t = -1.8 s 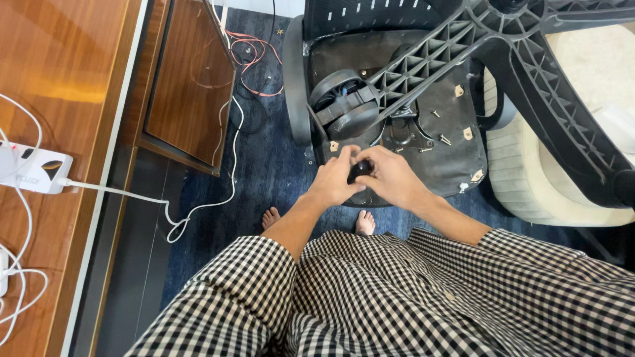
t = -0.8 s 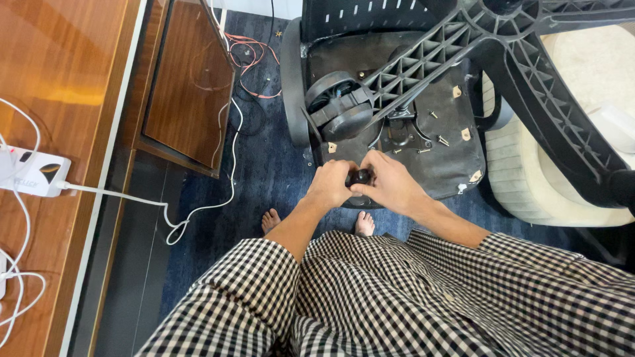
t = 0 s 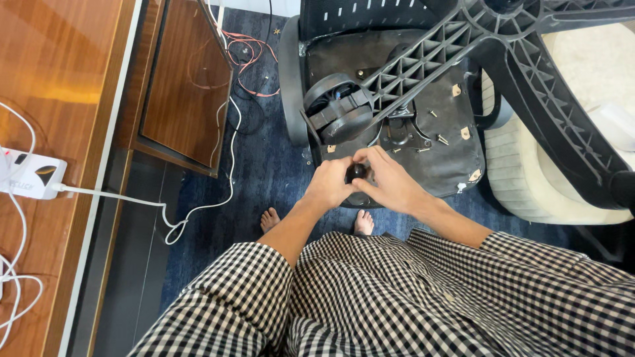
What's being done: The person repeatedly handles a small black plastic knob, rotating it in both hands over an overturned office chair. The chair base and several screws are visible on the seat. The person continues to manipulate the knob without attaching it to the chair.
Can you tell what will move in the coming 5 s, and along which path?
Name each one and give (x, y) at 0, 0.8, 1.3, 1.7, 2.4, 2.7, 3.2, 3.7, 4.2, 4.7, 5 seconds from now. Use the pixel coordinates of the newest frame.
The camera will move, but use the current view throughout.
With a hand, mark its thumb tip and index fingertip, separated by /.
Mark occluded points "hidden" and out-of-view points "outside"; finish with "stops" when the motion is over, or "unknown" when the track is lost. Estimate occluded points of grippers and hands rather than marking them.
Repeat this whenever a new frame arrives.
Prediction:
black-handled screwdriver: (357, 172) (380, 164) (383, 194) (384, 189) (387, 178) (388, 174) (372, 165) (363, 160) (335, 142) stops
black wheeled chair base: (499, 34) (499, 34) (517, 31) (501, 35) (360, 75) stops
left hand: (358, 185)/(357, 165) (344, 130)/(339, 109) (406, 128)/(413, 87) (431, 173)/(461, 138) (437, 188)/(470, 170) (381, 195)/(372, 175) (363, 184)/(358, 166) (359, 177)/(358, 156) (340, 153)/(335, 134) (339, 157)/(335, 138) (342, 158)/(338, 139)
right hand: (356, 183)/(357, 159) (379, 165)/(375, 155) (382, 172)/(385, 156) (381, 181)/(381, 158) (386, 174)/(386, 160) (388, 159)/(388, 155) (396, 150)/(376, 150) (369, 155)/(373, 143) (358, 166)/(358, 158) (353, 172)/(352, 167) (347, 170)/(352, 167)

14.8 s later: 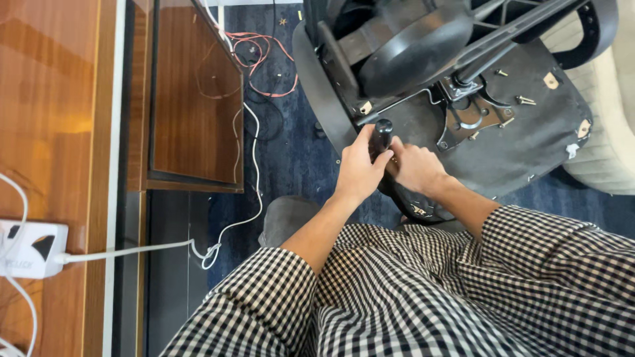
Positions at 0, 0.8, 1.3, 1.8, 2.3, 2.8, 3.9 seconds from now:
black-handled screwdriver: (380, 138) (381, 138) (409, 140) (430, 138) (433, 138) (430, 138) (425, 124)
small metal screw: (394, 159) (388, 136) (388, 136) (388, 136) (388, 136) hidden hidden
left hand: (389, 153)/(383, 132) (387, 150)/(383, 126) (399, 151)/(392, 122) (405, 163)/(404, 136) (408, 166)/(405, 138) (432, 160)/(419, 128) (424, 148)/(419, 111)
right hand: (390, 161)/(396, 147) (411, 153)/(422, 157) (406, 152)/(412, 123) (429, 148)/(437, 121) (432, 149)/(438, 123) (421, 147)/(428, 123) (420, 138)/(438, 112)

